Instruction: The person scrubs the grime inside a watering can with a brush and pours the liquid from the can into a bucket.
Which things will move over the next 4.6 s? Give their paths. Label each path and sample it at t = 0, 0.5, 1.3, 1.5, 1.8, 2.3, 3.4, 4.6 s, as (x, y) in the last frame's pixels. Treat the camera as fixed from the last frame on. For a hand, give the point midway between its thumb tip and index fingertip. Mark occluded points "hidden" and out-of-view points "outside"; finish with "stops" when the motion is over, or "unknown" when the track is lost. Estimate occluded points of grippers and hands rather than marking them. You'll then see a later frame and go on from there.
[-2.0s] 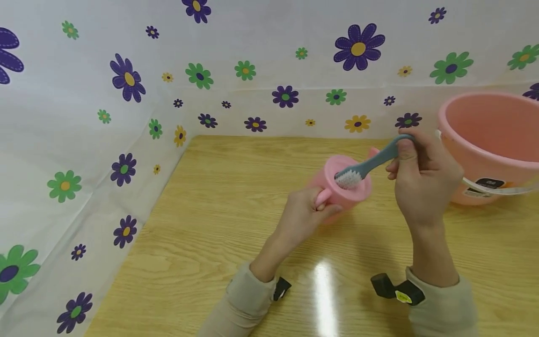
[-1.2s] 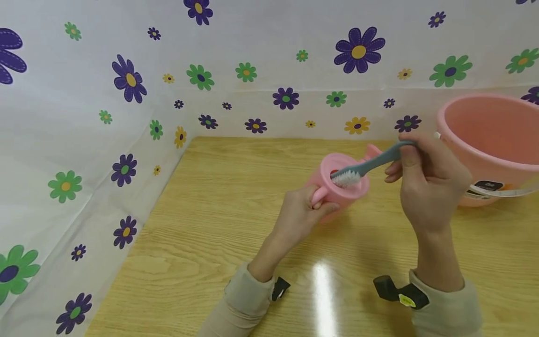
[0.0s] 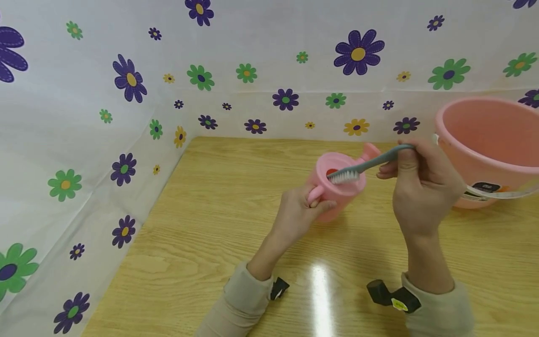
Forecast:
pink watering can: (335, 184) (341, 189) (338, 186) (336, 185) (325, 180) (316, 174) (308, 169) (299, 165)
blue scrub brush with white bristles: (369, 164) (379, 165) (385, 162) (383, 158) (368, 156) (358, 156) (365, 144) (371, 173)
left hand: (315, 202) (316, 208) (319, 202) (318, 201) (310, 195) (301, 190) (294, 187) (289, 183)
right hand: (385, 142) (393, 141) (406, 139) (406, 137) (390, 142) (377, 159) (361, 175) (359, 192)

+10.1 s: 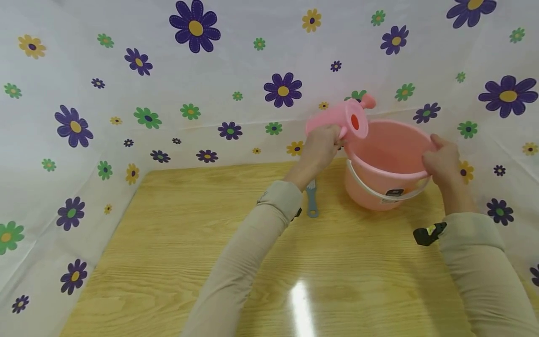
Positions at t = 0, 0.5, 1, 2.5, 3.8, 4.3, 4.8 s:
pink watering can: (339, 122) (341, 121) (345, 120) (352, 118) (363, 119) (365, 116) (366, 110)
left hand: (330, 146) (336, 142) (336, 140) (337, 139) (344, 140) (343, 134) (343, 130)

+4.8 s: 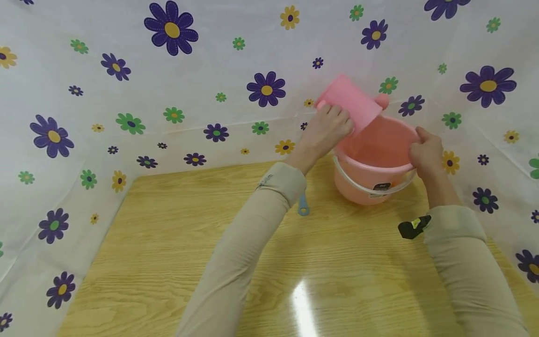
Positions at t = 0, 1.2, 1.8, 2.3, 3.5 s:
pink watering can: (349, 106) (357, 94) (362, 96) (365, 93) (372, 92)
left hand: (328, 127) (332, 120) (335, 120) (338, 117) (343, 115)

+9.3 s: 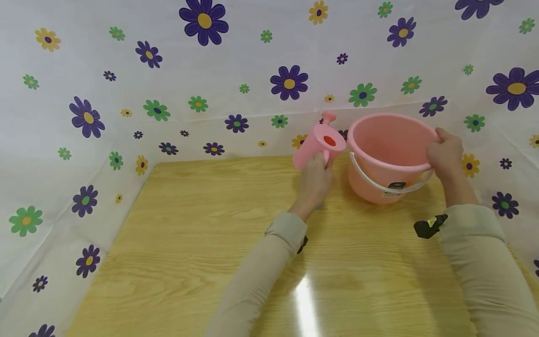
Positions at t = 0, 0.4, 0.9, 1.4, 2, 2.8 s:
pink watering can: (321, 147) (307, 151) (273, 155) (232, 165) (218, 174) hidden
left hand: (318, 163) (300, 167) (266, 170) (230, 174) (213, 171) unknown

